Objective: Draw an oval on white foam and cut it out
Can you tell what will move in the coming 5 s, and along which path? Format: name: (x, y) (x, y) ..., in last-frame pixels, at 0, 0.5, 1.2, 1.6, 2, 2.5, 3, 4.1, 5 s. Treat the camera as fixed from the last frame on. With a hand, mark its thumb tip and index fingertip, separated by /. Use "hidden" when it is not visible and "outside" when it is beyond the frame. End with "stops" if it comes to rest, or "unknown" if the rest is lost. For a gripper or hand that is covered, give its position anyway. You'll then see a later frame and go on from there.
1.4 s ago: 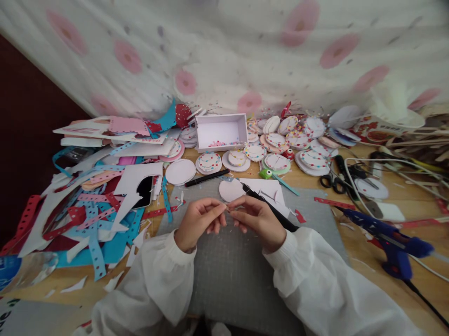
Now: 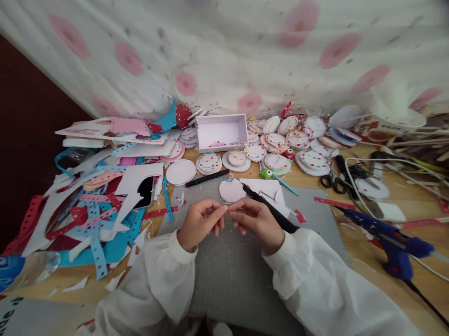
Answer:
thin clear strip with tiny gem stickers: (228, 209) (228, 210) (221, 228) (226, 266) (233, 262) (229, 250) (228, 245) (227, 258) (226, 256)
left hand: (230, 207)/(225, 219) (230, 207)/(225, 218) (224, 223)/(216, 238) (231, 258)/(216, 272) (240, 262)/(227, 268) (225, 249)/(220, 266) (228, 244)/(222, 253) (224, 258)/(223, 267) (221, 253)/(220, 261)
right hand: (229, 214)/(229, 212) (230, 215)/(232, 213) (235, 236)/(219, 237) (248, 298)/(210, 288) (252, 288)/(233, 284) (233, 253)/(240, 259) (238, 259)/(240, 257) (228, 264)/(226, 256) (246, 262)/(228, 267)

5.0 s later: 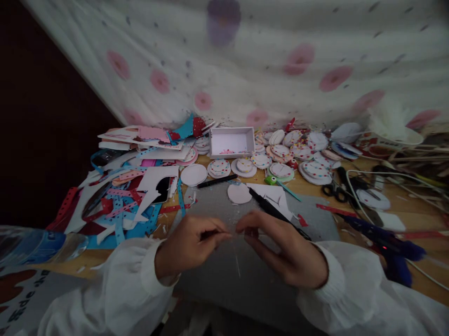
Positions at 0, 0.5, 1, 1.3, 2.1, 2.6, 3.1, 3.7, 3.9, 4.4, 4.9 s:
thin clear strip with tiny gem stickers: (235, 235) (234, 237) (235, 243) (236, 241) (236, 240) (240, 227) (236, 236) (238, 238) (235, 237) (237, 254) (232, 230)
left hand: (231, 234)/(229, 241) (223, 253)/(234, 240) (224, 257)/(233, 244) (232, 246)/(231, 249) (236, 240)/(230, 251) (228, 235)/(229, 223) (230, 236)/(230, 244) (233, 243)/(227, 242) (228, 240)/(223, 252) (234, 265)/(225, 275) (225, 240)/(219, 252)
right hand: (251, 239)/(237, 241) (238, 241)/(233, 250) (239, 235)/(235, 243) (237, 235)/(236, 246) (238, 239)/(239, 244) (242, 224)/(242, 229) (237, 231)/(239, 237) (238, 230)/(240, 235) (237, 232)/(240, 238) (241, 252)/(238, 255) (236, 228)/(235, 231)

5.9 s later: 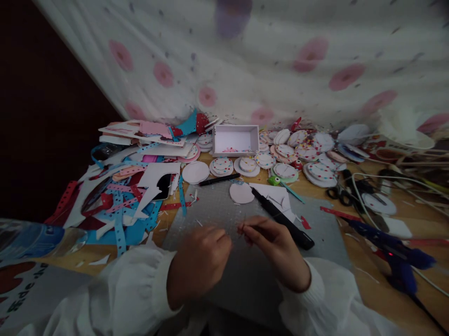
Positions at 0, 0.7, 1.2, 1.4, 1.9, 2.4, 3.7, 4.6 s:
thin clear strip with tiny gem stickers: (238, 231) (234, 216) (248, 202) (247, 202) (241, 208) (236, 214) (244, 213) (244, 210)
left hand: (229, 244)/(225, 257) (224, 231)/(216, 239) (232, 180)/(227, 184) (226, 154)/(222, 160) (196, 149)/(189, 152) (226, 217)/(228, 216) (238, 216)/(238, 215) (232, 216)/(234, 213)
right hand: (243, 228)/(241, 230) (250, 219)/(241, 206) (259, 200)/(250, 201) (259, 201)/(250, 202) (250, 208)/(242, 208) (247, 210)/(239, 211) (257, 202)/(251, 211) (258, 207)/(254, 207)

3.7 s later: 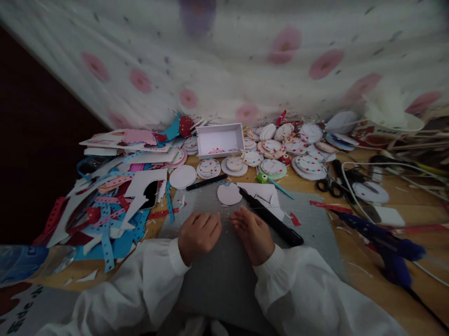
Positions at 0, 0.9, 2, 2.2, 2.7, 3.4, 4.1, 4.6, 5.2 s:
thin clear strip with tiny gem stickers: (228, 217) (226, 215) (228, 246) (229, 231) (227, 217) (228, 244) (227, 224) (235, 253) (223, 224)
left hand: (221, 221)/(222, 219) (214, 222)/(217, 218) (217, 259)/(213, 268) (223, 239)/(219, 249) (211, 227)/(211, 229) (219, 261)/(211, 270) (211, 239)/(213, 243) (215, 272)/(214, 276) (203, 241)/(202, 246)
right hand: (239, 205)/(236, 214) (238, 210)/(236, 211) (238, 233)/(234, 239) (235, 218)/(235, 223) (236, 212)/(235, 215) (234, 221)/(234, 228) (235, 216)/(235, 219) (246, 232)/(244, 241) (232, 219)/(229, 219)

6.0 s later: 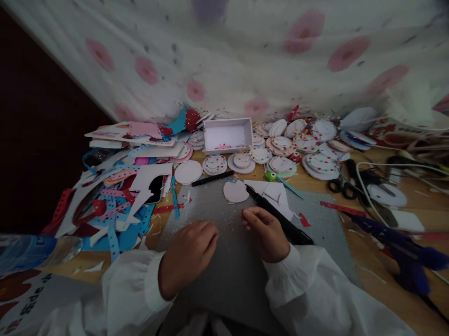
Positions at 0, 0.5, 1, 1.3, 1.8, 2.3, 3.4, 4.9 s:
thin clear strip with tiny gem stickers: (237, 217) (253, 267) (236, 216) (240, 215) (244, 242) (228, 231) (231, 232) (237, 238)
left hand: (215, 236)/(216, 242) (241, 291)/(233, 292) (213, 235)/(213, 242) (218, 239)/(217, 248) (233, 260)/(226, 266) (222, 238)/(223, 242) (226, 238)/(227, 243) (236, 247)/(230, 252)
right hand: (244, 211)/(244, 214) (275, 240)/(267, 250) (243, 212)/(242, 212) (247, 211)/(246, 213) (265, 222)/(264, 224) (231, 225)/(231, 233) (236, 223)/(233, 230) (240, 225)/(239, 235)

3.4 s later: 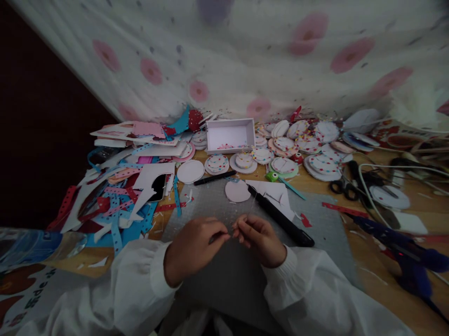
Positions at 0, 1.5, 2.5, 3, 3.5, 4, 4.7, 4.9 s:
thin clear strip with tiny gem stickers: (232, 231) (238, 236) (236, 227) (238, 237) (246, 255) (229, 222) stops
left hand: (227, 236)/(228, 241) (238, 244)/(232, 250) (228, 234)/(227, 238) (235, 245)/(231, 251) (243, 272)/(230, 281) (214, 229)/(209, 236) (219, 228)/(209, 230) (222, 227)/(208, 226)
right hand: (238, 221)/(234, 229) (242, 224)/(241, 234) (241, 219)/(238, 228) (243, 222)/(241, 232) (248, 238)/(245, 253) (237, 218)/(234, 227) (234, 228)/(229, 228) (232, 228)/(228, 228)

